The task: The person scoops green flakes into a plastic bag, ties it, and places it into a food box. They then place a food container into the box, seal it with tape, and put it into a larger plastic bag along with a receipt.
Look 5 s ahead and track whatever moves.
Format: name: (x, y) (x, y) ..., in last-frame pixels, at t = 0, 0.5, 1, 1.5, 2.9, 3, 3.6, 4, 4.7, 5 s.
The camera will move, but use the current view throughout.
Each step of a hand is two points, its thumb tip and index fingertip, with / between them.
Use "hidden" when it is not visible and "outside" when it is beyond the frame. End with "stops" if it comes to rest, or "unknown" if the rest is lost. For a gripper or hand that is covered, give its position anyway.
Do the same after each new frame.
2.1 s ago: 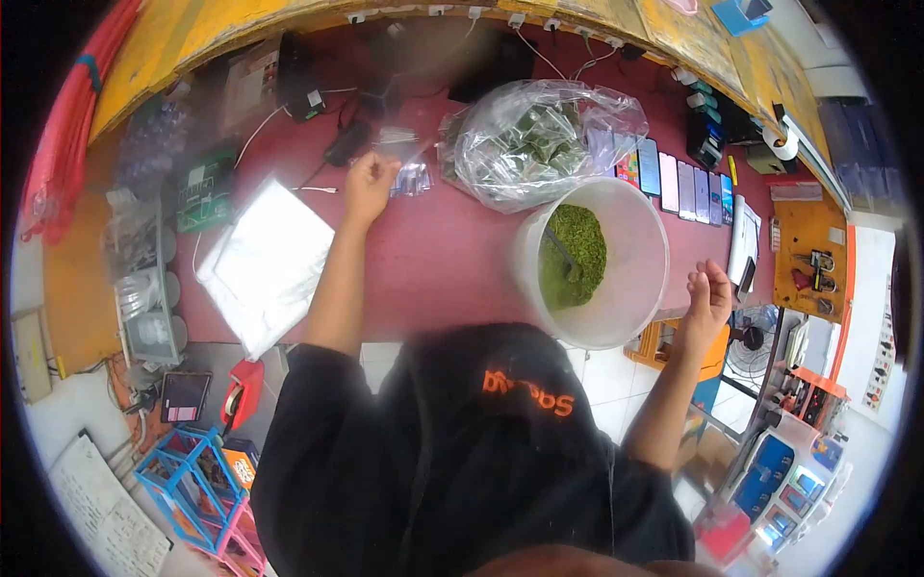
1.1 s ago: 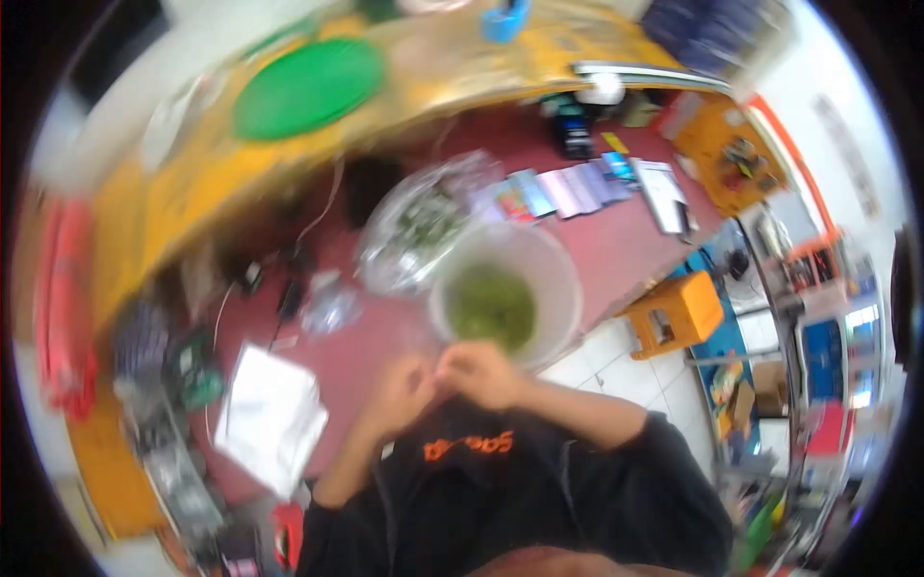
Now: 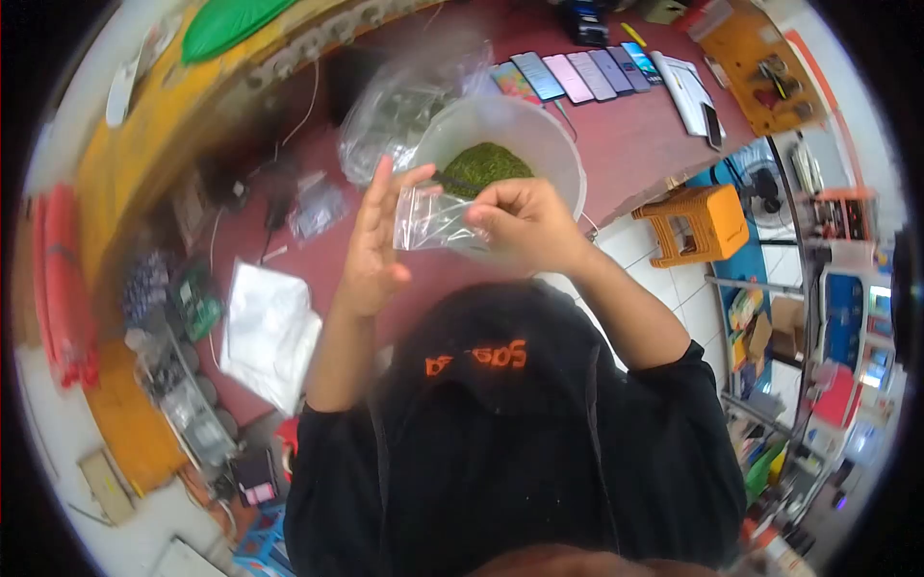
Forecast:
small clear zip bag: (436, 221) (381, 214) (392, 218) (444, 198) (524, 187) (541, 184) (478, 107) hidden hidden hidden
black scooping spoon: hidden (474, 187) (506, 196) (521, 219) (463, 200) stops
left hand: (407, 254)/(384, 155) (386, 241)/(378, 248) (426, 233)/(406, 232) (469, 213)/(437, 199) (529, 197)/(521, 161) (535, 189)/(529, 179) (478, 84)/(457, 80) (543, 336)/(525, 324) (572, 513)/(572, 511) (585, 546)/(591, 537)
right hand: (471, 213)/(473, 227) (450, 165)/(457, 177) (535, 187)/(532, 179) (538, 198)/(531, 205) (549, 165)/(542, 160) (562, 155)/(560, 152) (596, 103)/(591, 98) (616, 169)/(610, 162) outside outside

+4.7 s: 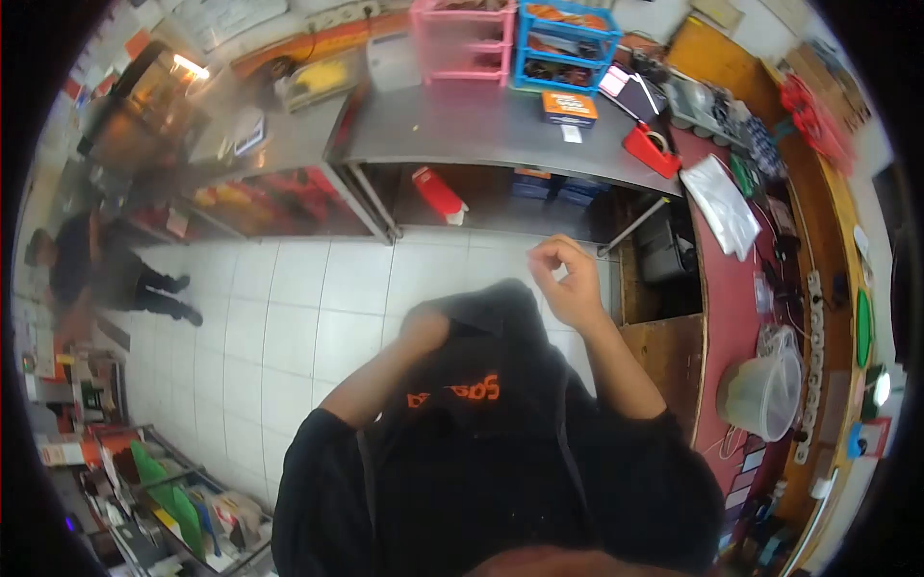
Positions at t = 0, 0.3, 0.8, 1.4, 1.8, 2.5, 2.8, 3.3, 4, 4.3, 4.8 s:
round green lid: (863, 327) (863, 327) (863, 327) (863, 327) (863, 327) (863, 327) (863, 327) (856, 339) (791, 389) (787, 389) hidden
crumpled clear plastic glove: hidden hidden (281, 263) (313, 284) (360, 256) (589, 244) (567, 234) (578, 232) (661, 255) (612, 243) (364, 236)
left hand: (454, 327)/(441, 328) (384, 314)/(371, 326) (282, 285)/(274, 284) (301, 266)/(302, 262) (356, 245)/(349, 245) (589, 236)/(588, 229) (564, 215)/(569, 210) (585, 216)/(585, 219) (664, 238)/(664, 246) (602, 218)/(606, 229) (347, 228)/(355, 231)
right hand: (536, 263)/(536, 257) (437, 228)/(438, 224) (277, 255)/(270, 225) (327, 289)/(327, 280) (392, 337)/(391, 341) (782, 328)/(783, 318) (846, 337)/(858, 336) (851, 344)/(853, 339) (764, 417)/(780, 396) (762, 402)/(780, 386) (414, 238)/(406, 198)

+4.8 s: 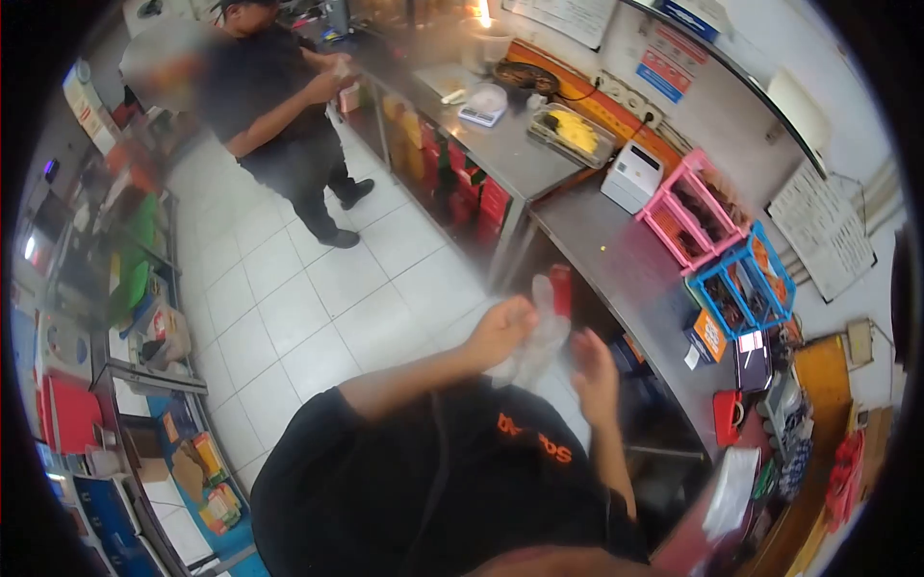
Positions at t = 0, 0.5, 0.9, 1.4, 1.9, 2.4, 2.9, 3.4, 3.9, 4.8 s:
crumpled clear plastic glove: (540, 336) (447, 260) (478, 162) (499, 146) (461, 136) hidden hidden hidden hidden hidden
left hand: (535, 318)/(535, 324) (423, 249)/(423, 252) (449, 162)/(447, 159) (471, 154)/(478, 151) (462, 136)/(463, 137) (460, 136)/(459, 139) (337, 71)/(336, 66) (435, 76)/(441, 90) (517, 137)/(519, 153) (713, 368)/(707, 386)
right hand: (567, 372)/(587, 336) (471, 259)/(470, 259) (508, 163)/(507, 166) (526, 141)/(520, 135) (459, 136)/(450, 142) (466, 121)/(458, 146) (485, 92)/(475, 104) (493, 87)/(468, 99) (514, 160)/(511, 160) (630, 430)/(631, 429)

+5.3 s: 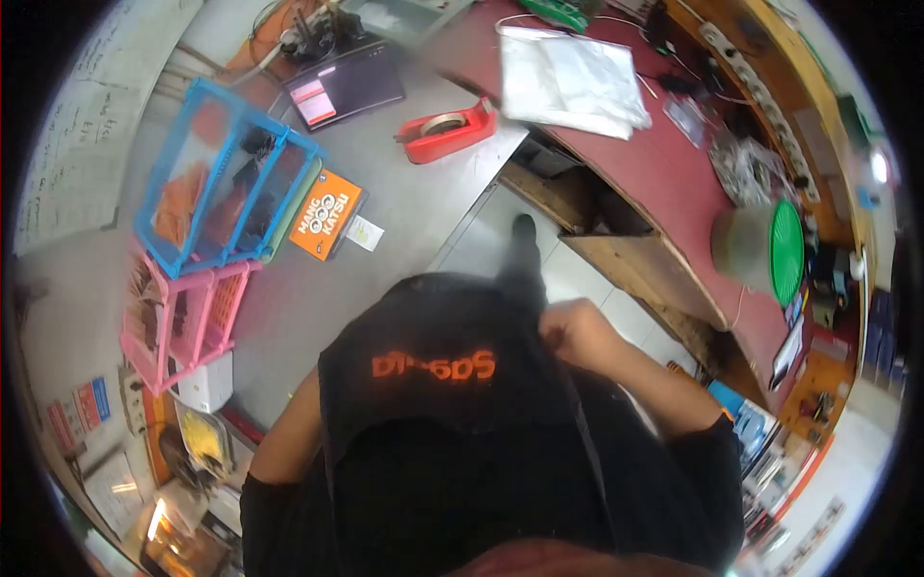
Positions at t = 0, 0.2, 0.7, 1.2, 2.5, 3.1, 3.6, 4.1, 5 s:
large clear plastic bag: (577, 84) (577, 84) (577, 84) (577, 84) (577, 84) (577, 84) (587, 89) (641, 73) (690, 52)
left hand: (359, 479)/(375, 452) (428, 465)/(440, 430) (512, 450)/(519, 393) (401, 455)/(408, 307) (431, 195)/(428, 182) (493, 166)/(482, 158) (498, 172)/(486, 157) (499, 175)/(486, 157) (680, 47)/(645, 6)
right hand: (548, 349)/(548, 339) (592, 235)/(597, 227) (606, 90)/(603, 88) (611, 104)/(609, 100) (619, 98)/(616, 100) (619, 123)/(607, 112) (609, 108)/(606, 106) (670, 48)/(670, 49) outside

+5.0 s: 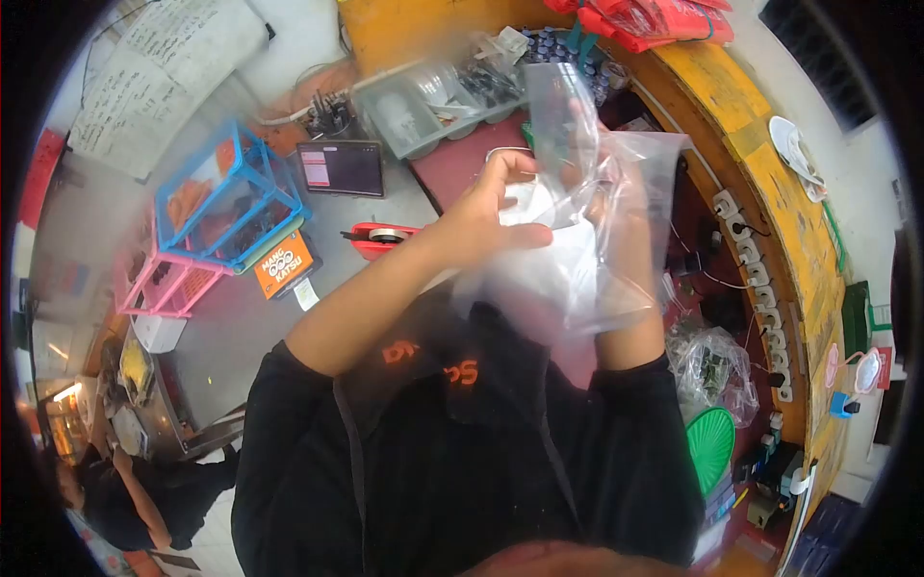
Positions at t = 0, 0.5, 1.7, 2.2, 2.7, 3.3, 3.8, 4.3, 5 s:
large clear plastic bag: (585, 231) (331, 212) (208, 396) (188, 383) (173, 374) (170, 383) (168, 364) (161, 366) (189, 352)
left hand: (547, 227)/(535, 172) (297, 200)/(311, 194) (184, 399)/(191, 413) (182, 399)/(182, 411) (150, 406)/(152, 415) (146, 393)/(149, 407) (148, 387)/(147, 394) (127, 399)/(125, 402) (196, 392)/(184, 370)
right hand: (604, 128)/(581, 105) (400, 294)/(346, 222) (196, 409)/(201, 398) (182, 377)/(183, 373) (181, 374)/(180, 369) (170, 383)/(161, 375) (169, 353)/(167, 357) (177, 335)/(170, 332) (158, 336)/(155, 332)

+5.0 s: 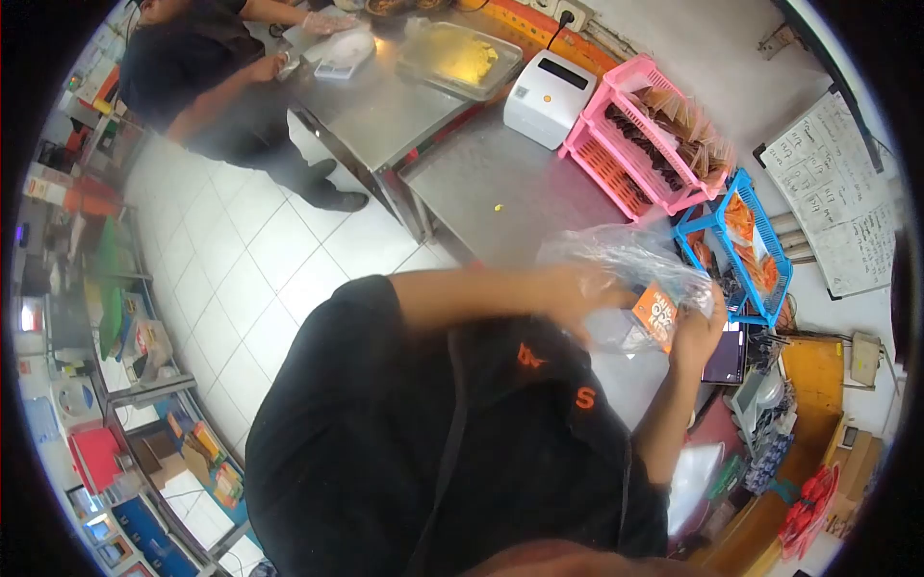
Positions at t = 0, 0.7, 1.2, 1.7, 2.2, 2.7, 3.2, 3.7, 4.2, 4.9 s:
large clear plastic bag: (628, 281) (606, 260) (610, 258) (644, 327) (615, 300) (671, 356) (669, 380) (674, 388) (691, 395) (614, 293)
clear plastic cutlery packet: hidden hidden hidden hidden hidden hidden hidden (754, 409) (781, 422) (695, 332)
left hand: (601, 322)/(627, 301) (551, 267)/(569, 258) (566, 264)/(571, 246) (552, 338)/(556, 320) (575, 293)/(582, 268) (636, 344)/(638, 312) (652, 388)/(656, 360) (668, 379)/(665, 367) (683, 387)/(681, 373) (586, 291)/(574, 282)
right hand: (693, 295)/(691, 280) (636, 273)/(633, 244) (607, 318)/(638, 260) (648, 319)/(656, 301) (631, 335)/(637, 334) (675, 402)/(675, 401) (750, 415)/(752, 412) (755, 417)/(756, 415) (777, 437)/(778, 436) (695, 335)/(703, 318)

